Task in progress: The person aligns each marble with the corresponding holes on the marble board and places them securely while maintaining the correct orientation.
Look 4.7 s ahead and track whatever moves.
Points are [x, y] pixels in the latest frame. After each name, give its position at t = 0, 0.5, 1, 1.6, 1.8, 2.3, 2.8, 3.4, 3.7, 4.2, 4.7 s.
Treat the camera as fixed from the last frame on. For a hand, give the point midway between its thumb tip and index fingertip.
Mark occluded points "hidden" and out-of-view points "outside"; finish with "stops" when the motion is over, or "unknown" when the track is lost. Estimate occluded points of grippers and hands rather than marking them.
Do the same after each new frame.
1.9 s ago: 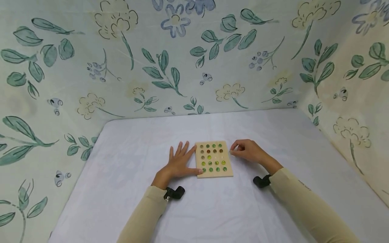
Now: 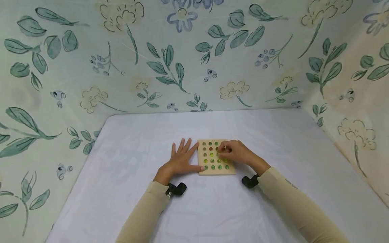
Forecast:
right hand: [221, 155] [222, 155] [227, 153] [236, 153] [238, 154] [242, 154] stops

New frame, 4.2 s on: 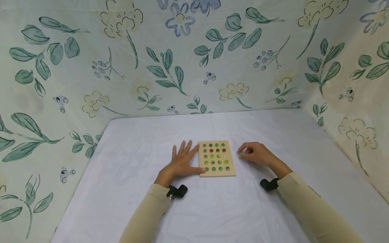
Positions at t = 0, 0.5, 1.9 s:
green glass marble: [240, 154] [235, 153] [225, 155]
right hand: [243, 156] [238, 155] [228, 156]

